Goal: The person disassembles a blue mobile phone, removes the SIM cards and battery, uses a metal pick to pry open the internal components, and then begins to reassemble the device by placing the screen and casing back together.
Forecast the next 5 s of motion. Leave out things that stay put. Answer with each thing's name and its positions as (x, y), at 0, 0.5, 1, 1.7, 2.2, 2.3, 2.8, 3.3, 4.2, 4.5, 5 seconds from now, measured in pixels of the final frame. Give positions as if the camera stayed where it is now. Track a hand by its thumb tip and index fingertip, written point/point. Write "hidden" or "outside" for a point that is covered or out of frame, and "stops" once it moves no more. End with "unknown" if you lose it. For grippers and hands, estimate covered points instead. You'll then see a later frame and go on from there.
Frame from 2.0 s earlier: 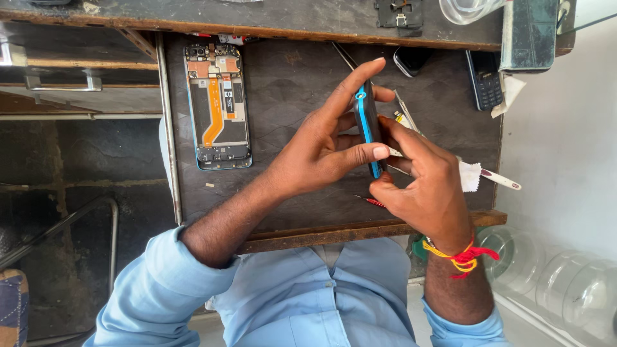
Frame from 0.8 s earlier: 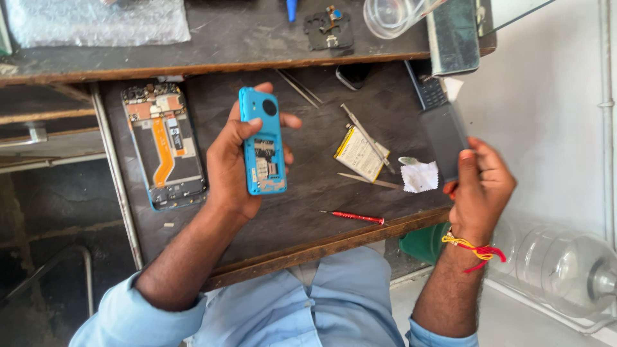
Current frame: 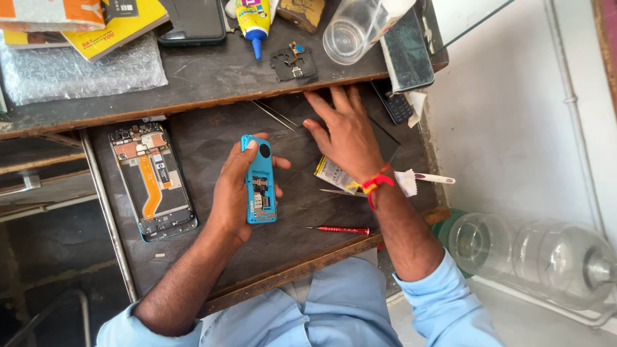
blue keypad phone: (259, 179) (263, 179) (265, 164) (142, 184) (131, 164) (129, 163) (237, 179) (239, 175) (240, 176) (248, 179) (254, 179)
small red and white battery: (154, 119) (154, 119) (154, 119) (188, 130) (211, 138) (220, 146) (295, 162) (266, 160) (289, 131) (270, 171) (260, 192)
left hand: (251, 143)/(267, 136) (248, 139)/(270, 134) (248, 141)/(240, 125) (94, 161)/(96, 142) (69, 156)/(80, 104) (67, 154)/(78, 100) (202, 138)/(236, 127) (208, 135)/(240, 127) (199, 125)/(249, 128) (207, 123)/(257, 133) (218, 126)/(265, 139)
right hand: (306, 123)/(306, 90) (341, 134)/(342, 117) (273, 198)/(276, 168) (187, 151)/(161, 121) (205, 155)/(202, 122) (212, 167)/(214, 133) (290, 148)/(278, 143) (274, 166)/(274, 154) (282, 139)/(286, 117) (270, 168)/(264, 152) (259, 183)/(251, 169)

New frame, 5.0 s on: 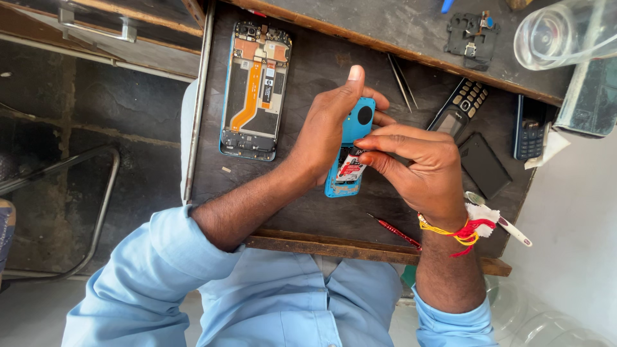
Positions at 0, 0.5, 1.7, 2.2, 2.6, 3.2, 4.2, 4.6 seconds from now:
blue keypad phone: (351, 147) (347, 138) (353, 100) (386, 83) (393, 92) (391, 91) stops
left hand: (352, 70)/(383, 108) (344, 67)/(375, 99) (379, 76)/(345, 45) (377, 91)/(382, 54) (383, 107)/(387, 66) (378, 106)/(384, 69) (375, 105)/(378, 66) (373, 106)/(379, 68)
right hand: (359, 158)/(360, 139) (352, 151)/(349, 138) (349, 149)/(341, 115) (415, 113)/(383, 89) (405, 116)/(385, 97) (403, 114)/(381, 98) (400, 117)/(380, 95) (400, 118)/(378, 98)

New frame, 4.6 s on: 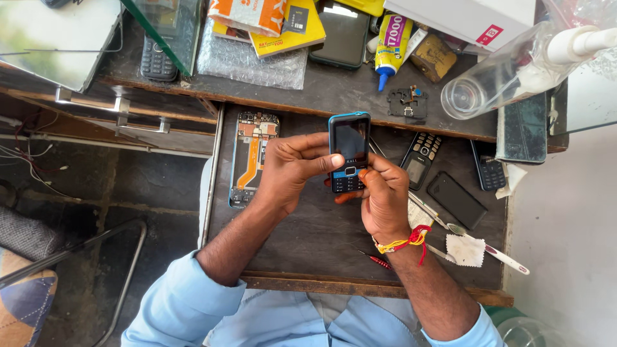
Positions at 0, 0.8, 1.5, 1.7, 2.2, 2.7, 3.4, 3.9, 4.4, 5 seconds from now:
blue keypad phone: (349, 152) (349, 154) (351, 154) (351, 152) (352, 154) (350, 152) (350, 151) (348, 153) (348, 151) (321, 155)
left hand: (338, 161)/(340, 136) (339, 162)/(340, 136) (340, 158)/(343, 137) (340, 157)/(342, 138) (341, 157)/(343, 138) (340, 155)/(341, 137) (339, 154)/(341, 137) (338, 154)/(340, 136) (339, 156)/(341, 134) (312, 142)/(329, 118)
right hand: (362, 168)/(345, 156) (363, 172)/(345, 159) (364, 170)/(346, 158) (365, 170)/(345, 159) (364, 172)/(344, 160) (363, 171)/(343, 158) (362, 169)/(342, 157) (361, 171)/(341, 158) (361, 170)/(344, 155) (317, 187)/(330, 154)

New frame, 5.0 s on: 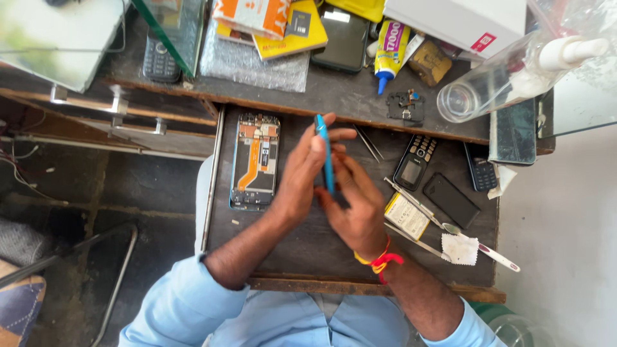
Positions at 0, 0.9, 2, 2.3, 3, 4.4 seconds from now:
blue keypad phone: (325, 154) (331, 166) (346, 203) (351, 213) (384, 204) (341, 168)
small red and white battery: hidden (329, 182) hidden hidden (309, 221) (497, 228)
left hand: (318, 141)/(333, 118) (310, 129)/(352, 142) (354, 159)/(342, 175) (349, 161)/(361, 160) (318, 133)/(364, 123) (325, 120)/(347, 128)
right hand: (320, 187)/(334, 154) (349, 184)/(338, 162) (358, 193)/(354, 179) (340, 235)/(362, 201) (371, 231)/(380, 206) (504, 238)/(515, 231)

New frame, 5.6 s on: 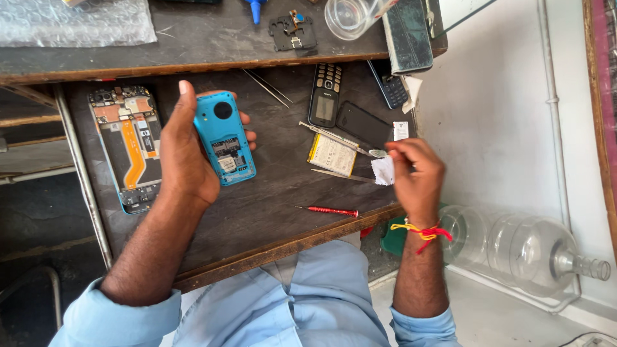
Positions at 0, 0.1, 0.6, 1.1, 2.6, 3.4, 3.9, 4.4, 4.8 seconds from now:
blue keypad phone: (225, 138) (220, 138) (239, 150) (248, 164) (259, 184) (255, 185) (280, 180) (288, 177) (267, 192)
red precision screwdriver: (329, 210) (329, 210) (329, 210) (329, 210) (319, 187) (323, 194) (334, 187) (378, 198) (367, 225)
left hand: (180, 85)/(229, 99) (173, 85)/(225, 98) (206, 103)/(238, 111) (221, 109)/(250, 118) (159, 112)/(233, 132) (158, 110)/(238, 126) (237, 105)/(265, 141) (284, 164)/(279, 143) (252, 142)/(246, 136)
right hand: (393, 149)/(391, 144) (412, 148)/(413, 141) (366, 192)/(361, 185) (325, 218)/(329, 207) (296, 204)/(301, 184) (294, 210)/(301, 183) (321, 195)/(304, 188) (339, 209)/(335, 188) (308, 236)/(329, 210)

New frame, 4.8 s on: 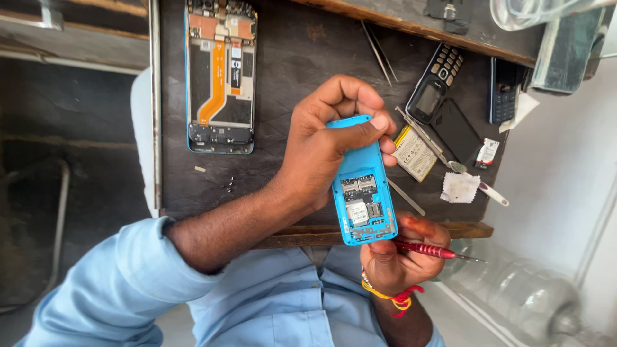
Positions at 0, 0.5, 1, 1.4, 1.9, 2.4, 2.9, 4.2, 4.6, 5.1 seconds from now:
blue keypad phone: (362, 180) (355, 179) (352, 180) (352, 177) (353, 174) (394, 183) (376, 143) (373, 167) (386, 193) (415, 191)
red precision screwdriver: (436, 252) (424, 242) (415, 265) (402, 270) (387, 238) (461, 177) (380, 211) (381, 228) stops
flat metal pry pick: (406, 197) (406, 197) (406, 197) (406, 197) (406, 197) (406, 197) (406, 197) (516, 259) (549, 249) (571, 289)
left hand: (383, 119)/(375, 106) (363, 110)/(363, 105) (366, 115)/(367, 105) (347, 75)/(379, 115) (345, 81)/(379, 115) (420, 154)/(413, 181) (387, 102)/(420, 103) (404, 126)/(428, 134) (414, 180)/(442, 174) (424, 195)/(456, 175)
right hand: (383, 246)/(412, 224) (374, 238)/(397, 221) (360, 244)/(401, 235) (350, 240)/(388, 231) (338, 237)/(381, 205) (450, 190)/(420, 189) (390, 218)/(382, 203) (490, 251)/(495, 232) (521, 251)/(497, 229) (514, 258)/(513, 232)

